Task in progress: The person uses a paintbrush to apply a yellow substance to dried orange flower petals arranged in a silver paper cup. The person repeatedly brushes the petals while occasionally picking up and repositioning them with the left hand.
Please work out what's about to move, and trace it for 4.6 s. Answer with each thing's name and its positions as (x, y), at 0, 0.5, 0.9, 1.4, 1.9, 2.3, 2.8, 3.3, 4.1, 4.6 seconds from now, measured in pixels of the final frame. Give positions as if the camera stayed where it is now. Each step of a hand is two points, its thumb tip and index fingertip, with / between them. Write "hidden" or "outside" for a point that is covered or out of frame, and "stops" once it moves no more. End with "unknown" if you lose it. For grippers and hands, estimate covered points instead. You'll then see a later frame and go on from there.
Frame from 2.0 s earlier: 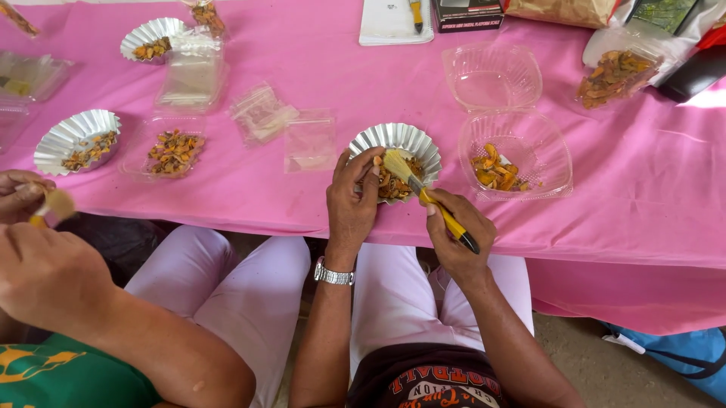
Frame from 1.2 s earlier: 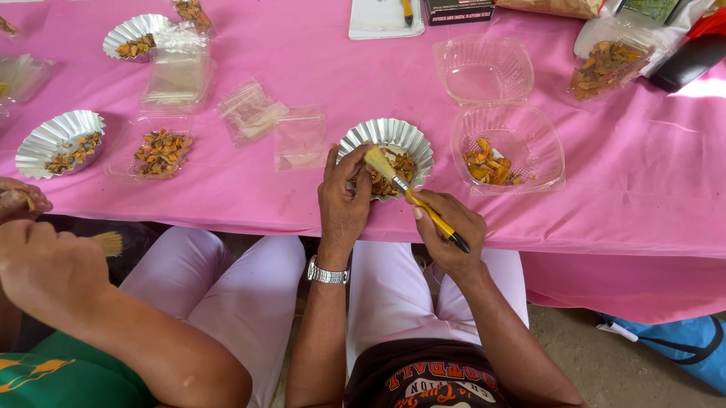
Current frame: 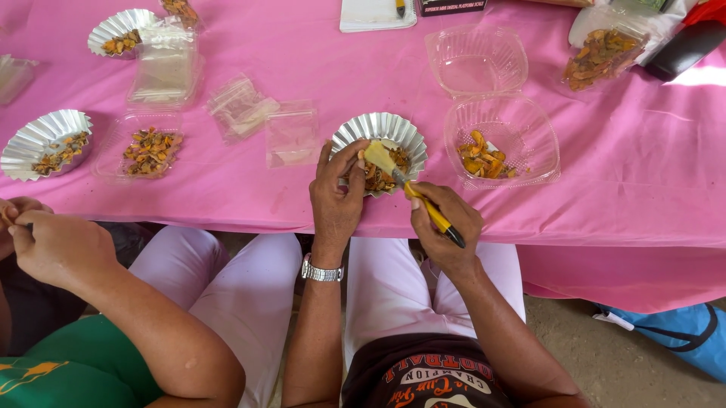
yellow-handled paintbrush: (415, 195) (428, 203) (429, 215) (441, 182) (436, 184) (436, 185) (436, 188) (436, 189) (425, 193) (425, 194)
dried orange piece: (362, 156) (442, 113) hidden hidden hidden hidden hidden hidden hidden hidden
left hand: (359, 163)/(367, 142) (435, 126)/(446, 97) (470, 144)/(483, 136) (363, 121)/(378, 112) (358, 162)/(362, 162) (360, 162)/(364, 162) (362, 160)/(365, 161) (362, 156)/(370, 157) (365, 153)/(377, 142) (364, 151)/(377, 140)
right hand: (415, 202)/(413, 187) (418, 196)/(419, 187) (417, 206)/(421, 205) (440, 188)/(440, 173) (437, 191)/(437, 173) (435, 190)/(435, 172) (435, 191)/(435, 174) (434, 194)/(435, 177) (423, 198)/(421, 184) (424, 198)/(423, 184)

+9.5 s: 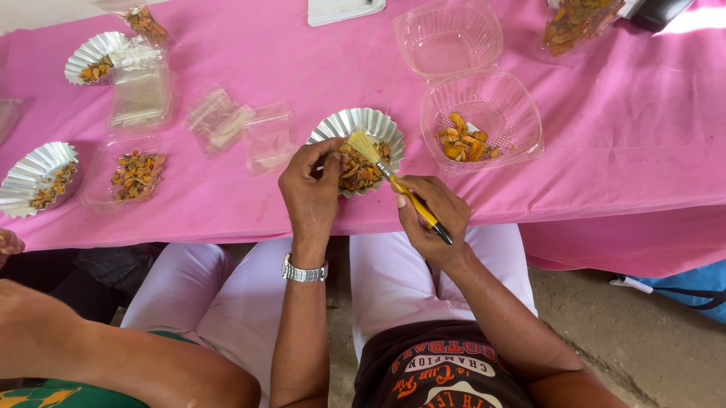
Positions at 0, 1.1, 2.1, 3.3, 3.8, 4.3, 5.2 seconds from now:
yellow-handled paintbrush: (400, 188) (390, 188) (401, 188) (421, 167) (418, 171) (407, 177) (398, 185)
left hand: (333, 155)/(340, 139) (338, 154)/(338, 136) (334, 149)/(338, 136) (340, 144)/(347, 143) (340, 146)/(348, 149) (347, 144)/(349, 144) (347, 142)/(351, 140)
right hand: (399, 194)/(395, 180) (391, 195)/(387, 183) (398, 190)/(395, 183) (422, 181)/(423, 158) (418, 182)/(418, 161) (404, 185)/(402, 163) (398, 188)/(393, 174)

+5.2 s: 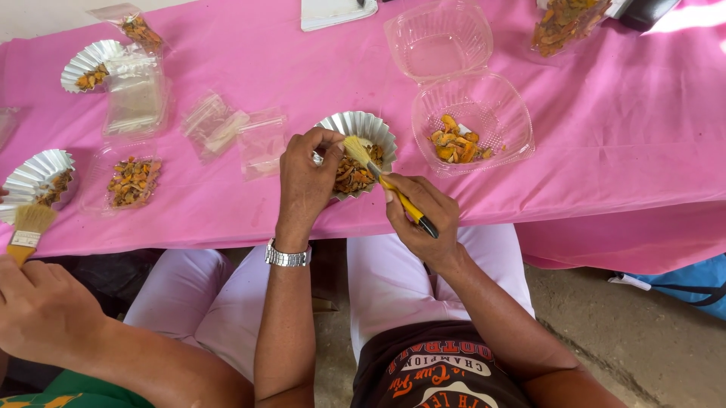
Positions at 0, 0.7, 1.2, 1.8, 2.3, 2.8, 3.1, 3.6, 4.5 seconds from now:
yellow-handled paintbrush: (390, 187) (393, 188) (396, 188) (396, 186) (411, 201) (415, 167) (411, 171) (406, 176) (397, 184)
dried orange piece: (343, 143) (346, 143) (345, 140) (375, 119) hidden hidden hidden hidden hidden
left hand: (340, 145)/(344, 143) (341, 144)/(344, 148) (340, 140)/(344, 155) (374, 121)/(379, 129) (433, 149)/(432, 146) (348, 147)/(355, 143) (360, 155)/(361, 156) (355, 133)/(361, 141) (348, 133)/(356, 142)
right hand: (391, 190)/(385, 176) (392, 190)/(388, 176) (394, 192)/(391, 179) (394, 185)/(392, 170) (398, 190)/(401, 195) (417, 181)/(417, 156) (412, 182)/(411, 157) (407, 188)/(406, 165) (397, 188)/(394, 170)

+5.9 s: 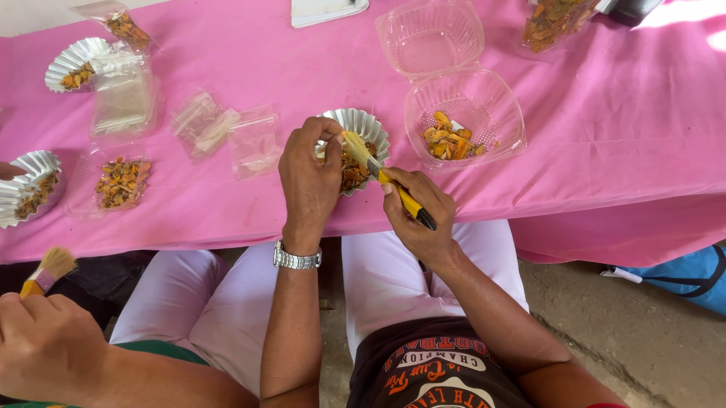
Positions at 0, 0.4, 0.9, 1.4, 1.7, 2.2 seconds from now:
yellow-handled paintbrush: (388, 181) (394, 185) (404, 185) (404, 166) (402, 170) (383, 186)
dried orange piece: (341, 137) (392, 100) hidden hidden hidden hidden
left hand: (335, 139)/(340, 130) (381, 107)/(400, 94) (404, 122)/(427, 116) (337, 177)/(339, 172) (334, 173)/(334, 173) (327, 153)/(333, 154)
right hand: (388, 185)/(384, 170) (390, 183)/(387, 171) (401, 183)/(398, 174) (408, 181)/(406, 155) (404, 184)/(402, 157) (383, 195)/(376, 175)

